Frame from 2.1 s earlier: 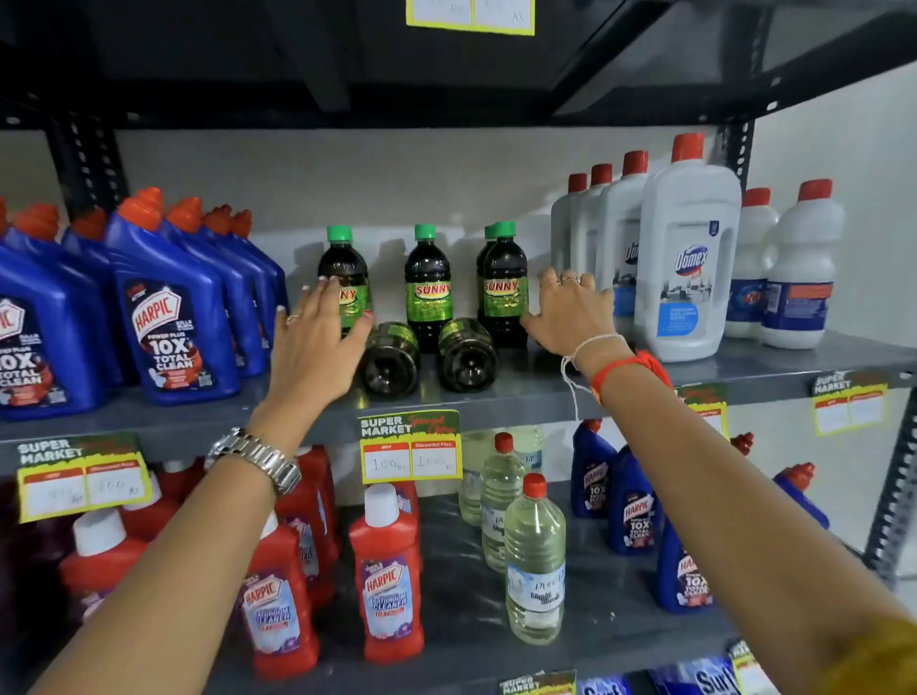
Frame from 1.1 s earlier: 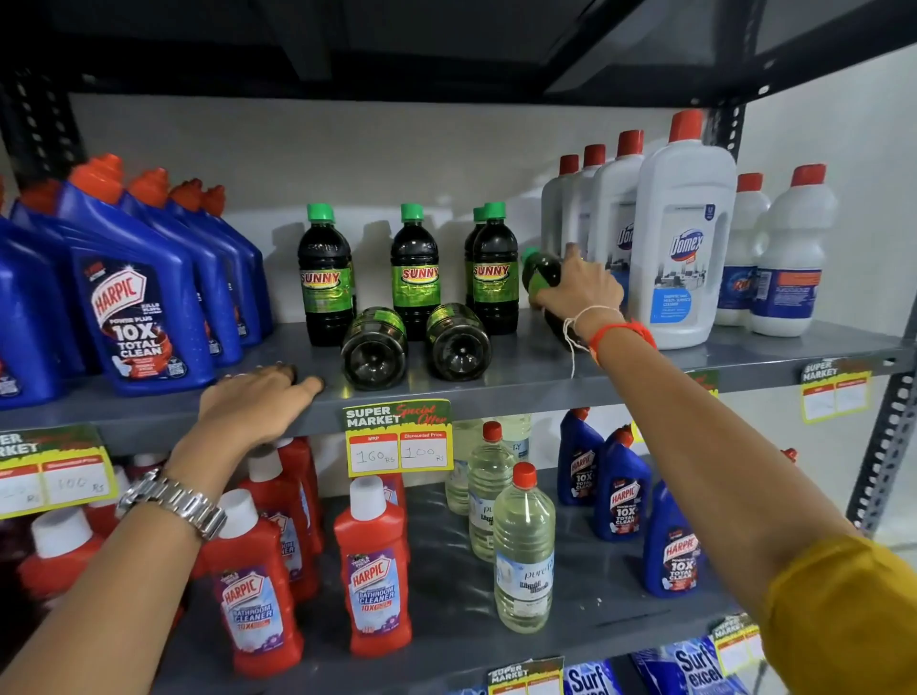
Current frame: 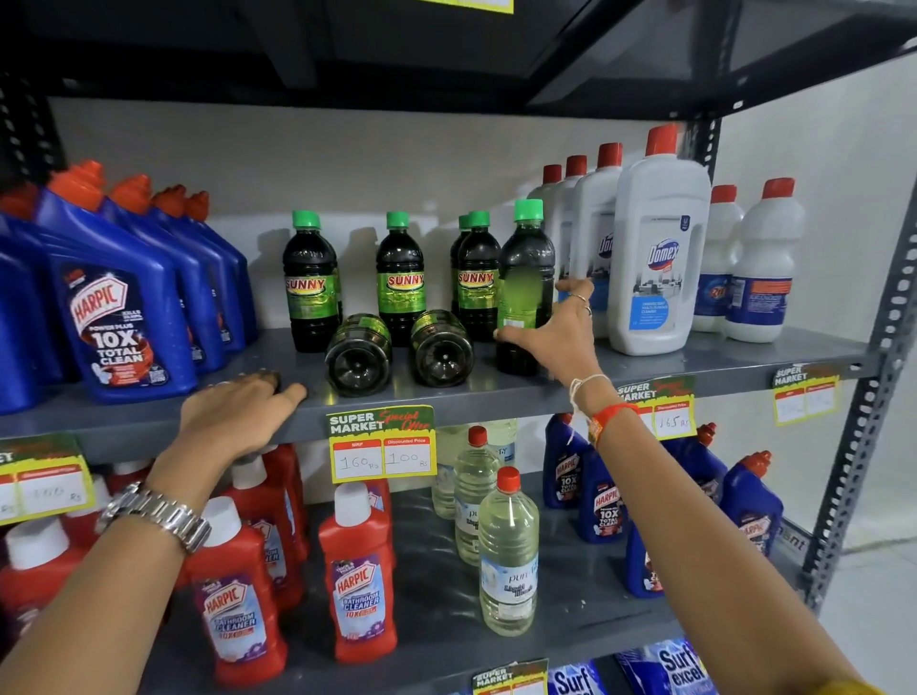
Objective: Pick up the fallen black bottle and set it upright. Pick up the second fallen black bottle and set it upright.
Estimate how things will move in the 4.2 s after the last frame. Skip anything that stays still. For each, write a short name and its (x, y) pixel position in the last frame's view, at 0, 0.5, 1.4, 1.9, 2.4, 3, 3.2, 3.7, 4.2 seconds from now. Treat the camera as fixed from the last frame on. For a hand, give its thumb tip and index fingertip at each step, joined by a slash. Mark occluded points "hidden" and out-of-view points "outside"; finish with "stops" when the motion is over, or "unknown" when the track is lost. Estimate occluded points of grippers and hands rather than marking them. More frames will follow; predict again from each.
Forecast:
black Sunny bottle with green cap: (440, 348) (440, 348) (440, 348) (440, 348) (435, 352) (417, 270) (416, 299) stops
left hand: (289, 390)/(290, 386) (282, 397)/(288, 387) (276, 415)/(288, 390) (283, 403)/(289, 387) (297, 382)/(278, 387) (286, 396)/(290, 383) (285, 393)/(286, 386) (291, 392)/(286, 390) (290, 388)/(287, 388)
right hand: (497, 329)/(554, 288) (484, 330)/(554, 290) (488, 336)/(534, 304) (408, 309)/(444, 270) (396, 338)/(418, 328) (389, 274)/(447, 217) (391, 305)/(449, 245) (391, 326)/(463, 267) (385, 331)/(453, 279)

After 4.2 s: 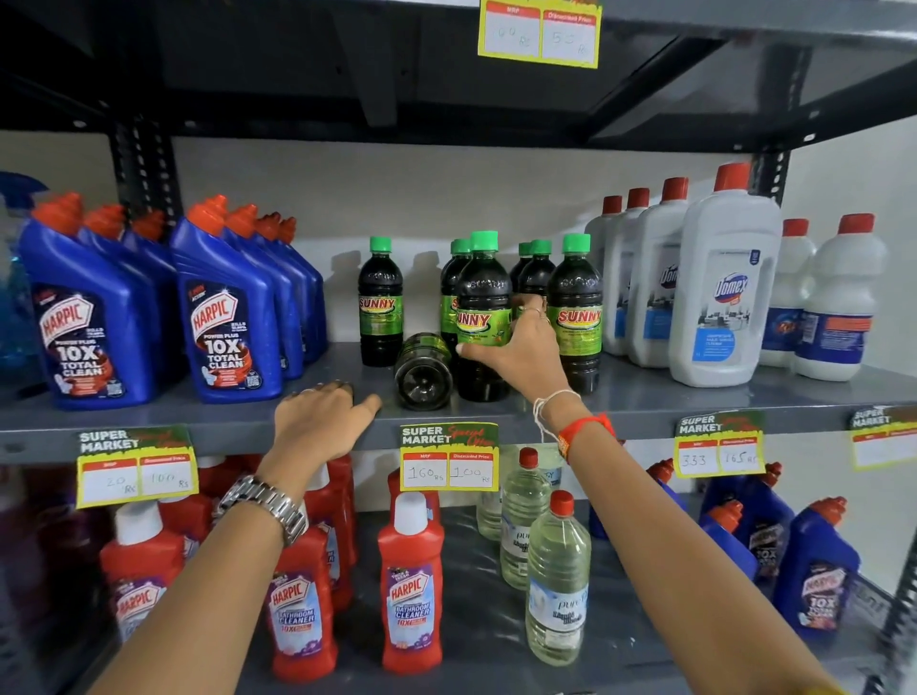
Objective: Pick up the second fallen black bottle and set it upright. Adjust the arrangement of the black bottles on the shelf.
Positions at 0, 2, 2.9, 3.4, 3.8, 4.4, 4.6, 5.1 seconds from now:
black Sunny bottle with green cap: (424, 371) (427, 371) (368, 319) (379, 317) stops
left hand: (367, 398)/(359, 398) (356, 404)/(326, 403) (355, 404)/(327, 400) (356, 405)/(328, 401) (355, 404)/(327, 401) (358, 402)/(333, 385) (357, 400)/(331, 385) (391, 372)/(355, 339)
right hand: (454, 350)/(518, 304) (389, 347)/(414, 321) (342, 333)/(404, 269) (375, 347)/(394, 325) (351, 345)/(419, 308) (353, 351)/(406, 316) (347, 355)/(407, 314) (479, 370)/(521, 319)

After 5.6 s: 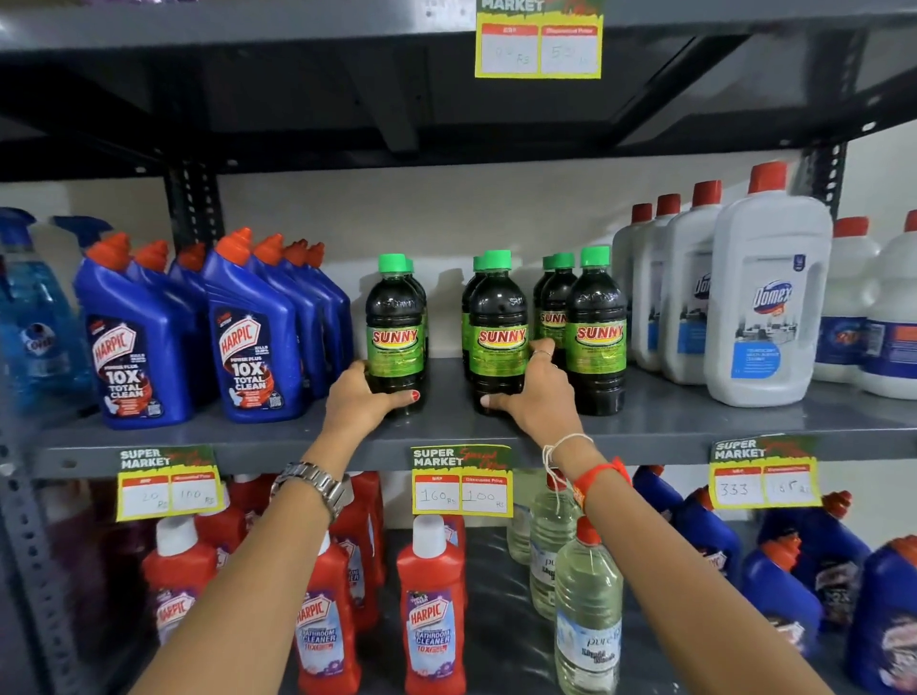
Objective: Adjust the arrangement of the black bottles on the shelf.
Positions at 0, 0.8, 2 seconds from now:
left hand: (417, 394)/(382, 367) (419, 391)/(371, 369) (400, 433)/(369, 437)
right hand: (484, 400)/(528, 353) (495, 375)/(551, 329) (551, 391)/(609, 354)

